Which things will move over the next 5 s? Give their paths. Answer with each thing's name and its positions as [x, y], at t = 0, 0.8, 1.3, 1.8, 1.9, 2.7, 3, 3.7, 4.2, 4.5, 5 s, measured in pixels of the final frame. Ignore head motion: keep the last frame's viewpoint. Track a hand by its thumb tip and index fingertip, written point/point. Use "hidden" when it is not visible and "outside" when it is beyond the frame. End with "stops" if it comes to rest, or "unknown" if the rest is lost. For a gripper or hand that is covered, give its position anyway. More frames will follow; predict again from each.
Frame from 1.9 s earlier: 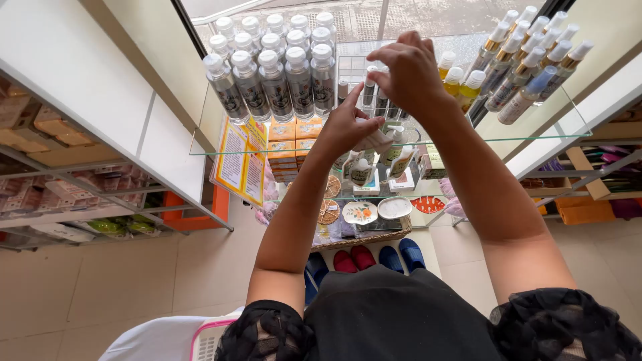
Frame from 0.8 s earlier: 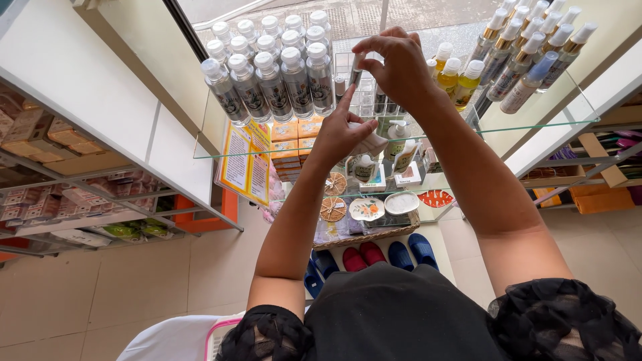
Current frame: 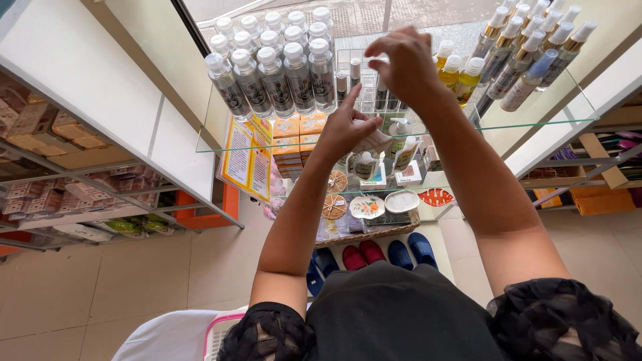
white wiping cloth: [373, 137] [384, 139] [378, 139] [380, 144] [382, 143] [406, 137] [407, 134] [398, 147] [414, 149] [428, 140] [432, 125]
small dark vial with white cap: [381, 94] [378, 83] [365, 78] [365, 92] [364, 96] [391, 91] stops
small dark vial with white cap: [393, 99] [393, 99] hidden hidden hidden [401, 78] [410, 64] [390, 94] [412, 89] stops
small dark vial with white cap: hidden hidden hidden hidden hidden hidden hidden hidden [409, 91] [409, 91] [416, 78]
left hand: [381, 120]/[360, 84] [392, 123]/[368, 81] [383, 122]/[355, 78] [384, 126]/[360, 86] [385, 126]/[360, 81] [416, 119]/[383, 78] [415, 120]/[382, 76] [406, 132]/[375, 87] [423, 134]/[390, 89] [440, 117]/[405, 78] [446, 101]/[410, 62]
right hand: [372, 59]/[368, 56] [372, 73]/[380, 63] [359, 71]/[368, 63] [363, 79]/[369, 68] [365, 79]/[373, 65] [393, 68]/[402, 54] [398, 59]/[407, 56] [376, 84]/[388, 79] [424, 66]/[426, 62] [425, 61]/[428, 53] [413, 61]/[420, 56]

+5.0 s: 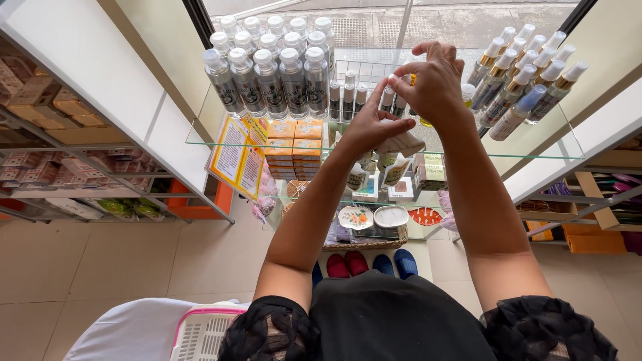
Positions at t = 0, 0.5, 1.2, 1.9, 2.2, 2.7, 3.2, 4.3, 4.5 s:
white wiping cloth: [401, 143] [396, 147] [391, 161] [370, 175] [345, 198] [270, 252] [192, 327] outside outside
small dark vial with white cap: [388, 96] [383, 83] [377, 100] [381, 116] stops
left hand: [414, 122]/[388, 79] [406, 132]/[377, 74] [400, 143]/[374, 93] [366, 157]/[351, 127] [335, 184]/[321, 164] [274, 248]/[252, 228] [188, 322]/[170, 308] outside outside
right hand: [390, 78]/[399, 74] [385, 69]/[393, 67] [381, 84]/[387, 81] [384, 104]/[388, 91] [361, 170]/[359, 165] [284, 252]/[283, 236] [219, 347]/[222, 316] outside outside

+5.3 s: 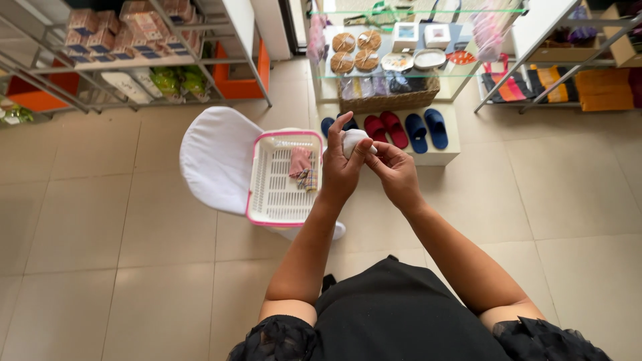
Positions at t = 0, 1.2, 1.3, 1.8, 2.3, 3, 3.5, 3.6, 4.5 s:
white wiping cloth: [356, 142] outside outside outside outside outside outside outside outside
left hand: [369, 141]/[348, 111] outside outside outside outside outside outside outside outside
right hand: [361, 155]/[363, 145] [456, 2]/outside outside outside outside outside outside outside outside

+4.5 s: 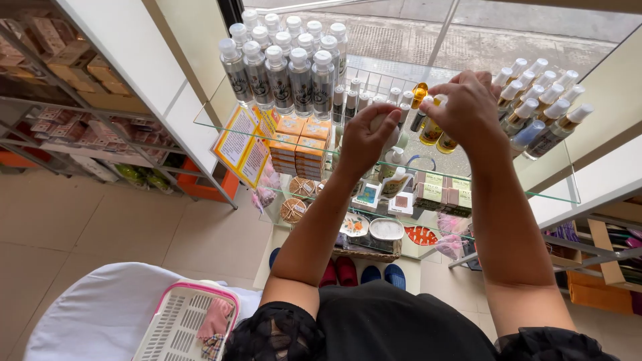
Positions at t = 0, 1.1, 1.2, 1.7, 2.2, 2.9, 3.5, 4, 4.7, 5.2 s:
white wiping cloth: [381, 124] [333, 196] [312, 202] [209, 256] [216, 275] [181, 281] [190, 274] [207, 278] [230, 275] [240, 255]
small dark vial with white cap: [421, 114] [400, 138] [352, 170] [236, 239] [222, 250] [228, 264] [235, 264] [241, 253] [259, 238] [262, 238]
left hand: [397, 116]/[397, 112] [328, 202]/[317, 177] [315, 207]/[295, 182] [205, 260]/[192, 243] [216, 276]/[203, 256] [190, 280]/[171, 267] [194, 278]/[183, 260] [210, 268]/[210, 256] [225, 263]/[219, 244] [228, 242]/[225, 227]
right hand: [421, 103]/[431, 92] [410, 131]/[431, 119] [371, 162]/[379, 147] [246, 238]/[251, 220] [220, 248]/[213, 238] [226, 258]/[219, 250] [233, 262]/[225, 254] [237, 250]/[231, 243] [267, 228]/[253, 220] [271, 235]/[266, 221]

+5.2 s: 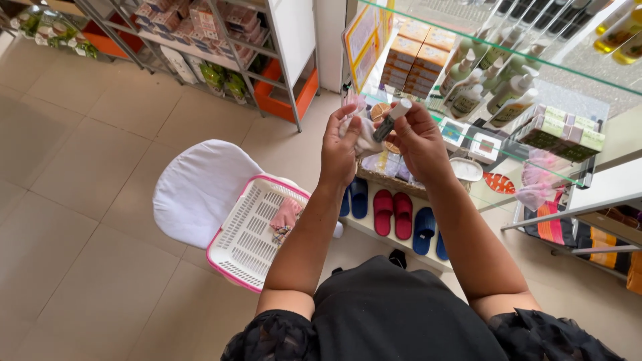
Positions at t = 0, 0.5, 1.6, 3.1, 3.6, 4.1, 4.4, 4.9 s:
white wiping cloth: [361, 134] [408, 96] [555, 7] [448, 82] [374, 130] [324, 170] [314, 189] [323, 189]
small dark vial with white cap: [390, 120] [434, 85] outside hidden hidden hidden hidden hidden
left hand: [355, 118]/[351, 105] [411, 86]/[403, 66] outside [445, 58]/[447, 44] [371, 111]/[365, 99] [329, 159]/[319, 145] [294, 178]/[290, 169] [304, 186]/[301, 180]
right hand: [401, 119]/[396, 106] [450, 81]/[447, 68] outside outside [381, 146]/[378, 124] [326, 178]/[325, 181] [323, 194]/[325, 197] [325, 194]/[330, 188]

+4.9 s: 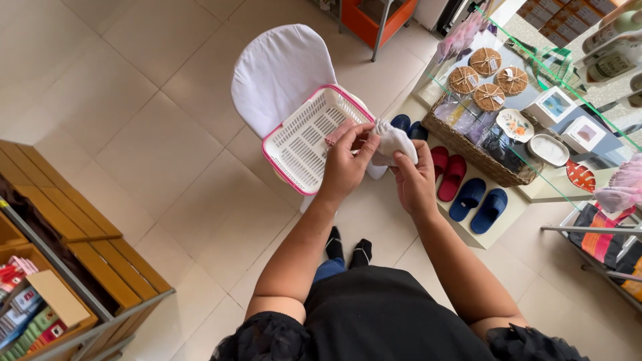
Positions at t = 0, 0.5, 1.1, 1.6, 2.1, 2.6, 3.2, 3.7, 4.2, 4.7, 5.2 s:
white wiping cloth: [393, 144] [334, 141] [292, 156] [370, 169] [522, 207] outside outside outside outside outside outside
left hand: [374, 136]/[372, 128] [327, 142]/[325, 121] [275, 135]/[279, 124] [362, 186]/[376, 146] [526, 225]/[545, 182] [626, 203]/outside outside outside outside outside outside
right hand: [393, 151]/[400, 145] [336, 158]/[363, 126] [283, 162]/[302, 149] [357, 165]/[370, 166] [510, 211]/[510, 202] outside/[633, 185] outside outside outside outside outside

